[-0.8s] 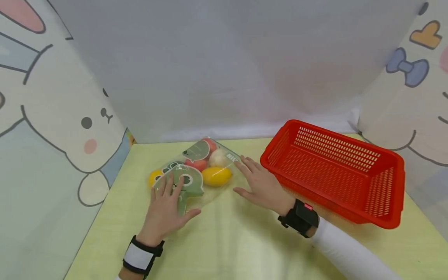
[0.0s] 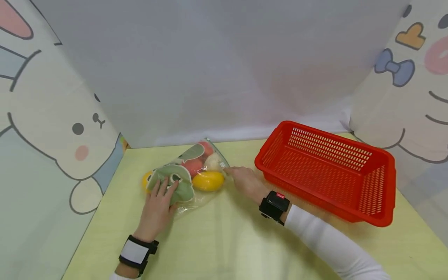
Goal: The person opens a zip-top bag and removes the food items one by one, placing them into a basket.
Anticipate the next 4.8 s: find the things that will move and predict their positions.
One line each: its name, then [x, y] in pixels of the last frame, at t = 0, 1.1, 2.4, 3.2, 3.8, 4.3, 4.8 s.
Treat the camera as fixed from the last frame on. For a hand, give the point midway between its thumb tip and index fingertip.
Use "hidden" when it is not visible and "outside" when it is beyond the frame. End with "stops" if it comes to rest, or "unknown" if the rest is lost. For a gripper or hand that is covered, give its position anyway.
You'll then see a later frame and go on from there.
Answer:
clear zip-top bag with green print: [188, 176] [196, 175] [202, 176] [205, 178] [206, 177] [209, 176] [214, 179]
left hand: [181, 193] [182, 176] [204, 192] [201, 199] [202, 207] [194, 196] [187, 174]
right hand: [230, 175] [220, 202] [236, 196] [247, 195] [247, 194] [251, 192] [261, 172]

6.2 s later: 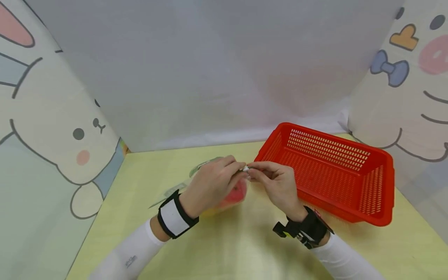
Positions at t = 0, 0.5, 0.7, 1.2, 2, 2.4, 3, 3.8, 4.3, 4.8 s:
clear zip-top bag with green print: [221, 189] [222, 189] [222, 189] [225, 187] [226, 183] [227, 183] [227, 182] [231, 186] [233, 190] [231, 191]
left hand: [249, 173] [250, 175] [247, 174] [236, 175] [207, 179] [197, 182] [184, 189] [224, 188] [220, 174] [220, 170]
right hand: [253, 170] [254, 170] [256, 169] [263, 165] [273, 156] [275, 154] [278, 152] [276, 153] [272, 167] [264, 187]

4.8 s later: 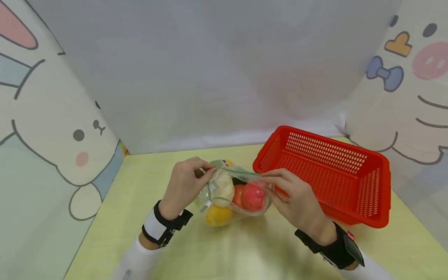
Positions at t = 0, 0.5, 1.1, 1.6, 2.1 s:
clear zip-top bag with green print: [231, 192] [226, 193] [225, 189] stops
right hand: [263, 188] [247, 202] [243, 199] [239, 198] [258, 193]

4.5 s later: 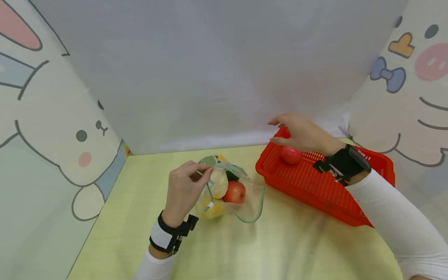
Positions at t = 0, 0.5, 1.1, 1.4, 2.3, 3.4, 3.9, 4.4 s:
clear zip-top bag with green print: [231, 190] [224, 189] [224, 188] [223, 188] [222, 187] [230, 191] stops
cream-white bun-like toy food: [218, 183] [218, 183] hidden hidden [226, 203] [283, 163] [280, 170] [284, 172]
right hand: [274, 134] [238, 195] [217, 191] [222, 192] [233, 199] [286, 166] [281, 171] [275, 163]

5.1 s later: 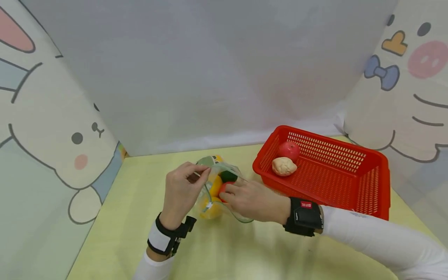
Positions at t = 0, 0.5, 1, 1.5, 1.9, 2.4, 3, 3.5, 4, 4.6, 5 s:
red apple: [225, 191] hidden hidden hidden [247, 196] [287, 152] [303, 157] [308, 159] stops
right hand: [230, 202] [224, 197] [226, 196] [228, 197] [249, 196] [286, 157] [307, 157] [306, 159] [305, 152] [255, 167] [225, 202]

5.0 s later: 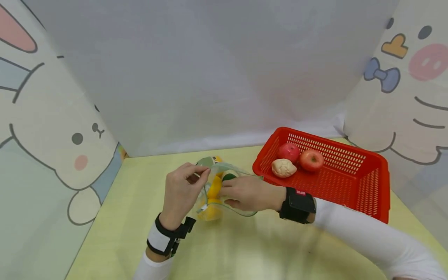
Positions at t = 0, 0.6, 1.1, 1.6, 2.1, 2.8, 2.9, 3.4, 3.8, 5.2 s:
yellow mango: [209, 210] [209, 210] [216, 208] [234, 195] [262, 177] [290, 171] [289, 172] [284, 176] [292, 182] [292, 182]
right hand: [226, 203] [210, 200] [215, 205] [235, 198] [265, 180] [292, 174] [292, 173] [288, 179] [276, 167] [217, 186]

